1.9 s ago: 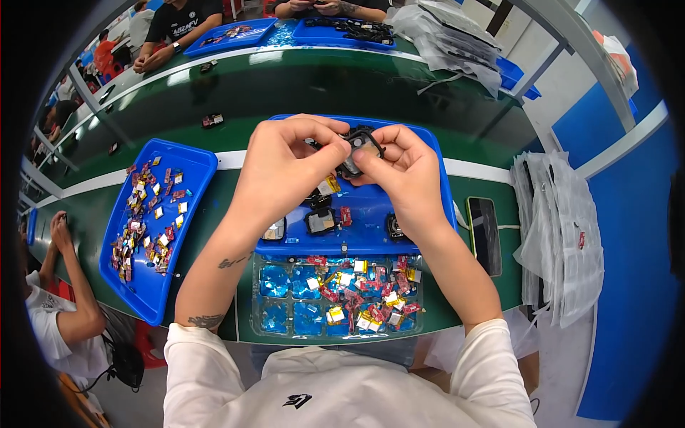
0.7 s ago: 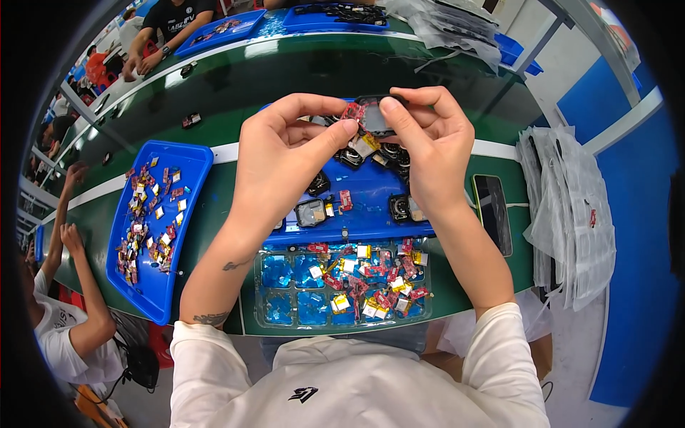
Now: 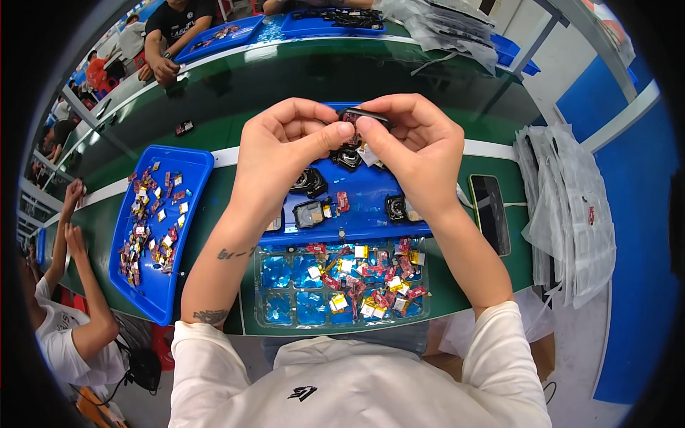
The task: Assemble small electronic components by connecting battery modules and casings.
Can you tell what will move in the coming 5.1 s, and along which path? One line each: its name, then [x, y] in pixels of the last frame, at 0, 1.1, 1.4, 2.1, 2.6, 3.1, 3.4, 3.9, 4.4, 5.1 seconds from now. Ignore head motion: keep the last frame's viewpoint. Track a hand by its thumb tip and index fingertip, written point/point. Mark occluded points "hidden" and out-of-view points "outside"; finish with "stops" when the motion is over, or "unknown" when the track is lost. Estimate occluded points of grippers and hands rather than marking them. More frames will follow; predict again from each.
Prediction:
black plastic casing: [365, 118] [281, 102] [253, 108] [188, 126] stops
red circuit board with battery: [342, 201] [346, 178] [366, 152] [373, 118] [344, 123] [311, 129] [312, 131] [286, 109] [298, 127] [320, 122]
black plastic casing: [309, 214] [309, 214] [309, 214] [309, 214] [309, 214] [309, 214] [309, 214] [309, 214] [310, 218] [337, 132]
left hand: [347, 124]/[341, 123] [288, 81]/[286, 86] [334, 125]/[334, 117] [342, 141]/[341, 134] [337, 140]/[326, 129] [347, 138]/[343, 140] [348, 138]/[347, 140] [323, 118]/[325, 118] [336, 138]/[334, 143] [322, 136]/[319, 135]
right hand: [365, 121]/[365, 104] [341, 161]/[342, 165] [362, 122]/[356, 130] [383, 124]/[382, 72] [366, 127]/[364, 99] [377, 123]/[367, 122] [390, 115]/[369, 132] [354, 170]/[339, 159] [323, 220]/[323, 204] [341, 143]/[339, 122]

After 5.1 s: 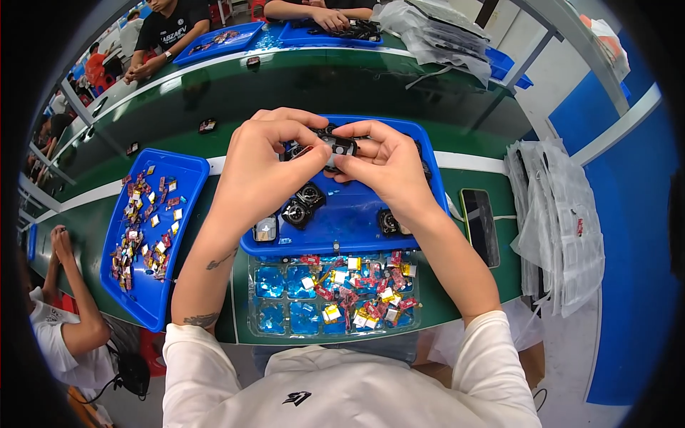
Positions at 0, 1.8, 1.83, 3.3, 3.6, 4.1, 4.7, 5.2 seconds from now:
red circuit board with battery: [319, 137] [345, 132] [344, 133] hidden hidden hidden hidden hidden
black plastic casing: [338, 150] [359, 136] [359, 137] hidden [213, 130] stops
red circuit board with battery: hidden hidden hidden hidden [367, 188] [378, 157] [336, 138] [342, 141]
left hand: [320, 150]/[317, 149] [333, 139]/[330, 134] [336, 140]/[333, 136] [313, 102]/[311, 100] [352, 141]/[348, 134] [350, 160]/[346, 155] [318, 148]/[317, 134] [323, 143]/[321, 129]
right hand: [338, 158]/[336, 137] [357, 134]/[356, 123] [357, 133]/[356, 123] [349, 252]/[346, 246] [364, 175]/[365, 173] [387, 133]/[383, 139] [360, 146]/[359, 135] [356, 156]/[354, 140]

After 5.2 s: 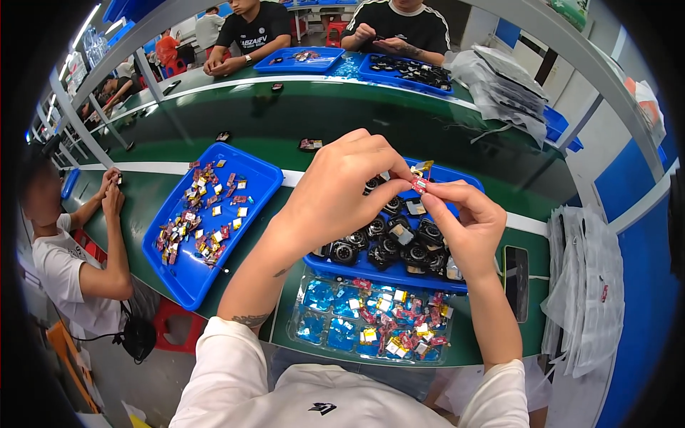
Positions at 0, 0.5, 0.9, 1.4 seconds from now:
red circuit board with battery: [418, 184] [419, 185] [401, 194] [387, 178]
left hand: [403, 183]/[405, 171] [410, 192]/[415, 164] [406, 198]/[405, 192] [410, 194]/[409, 191]
right hand: [426, 200]/[428, 186] [430, 199]/[427, 177] [421, 206]/[427, 193] [440, 193]/[432, 182]

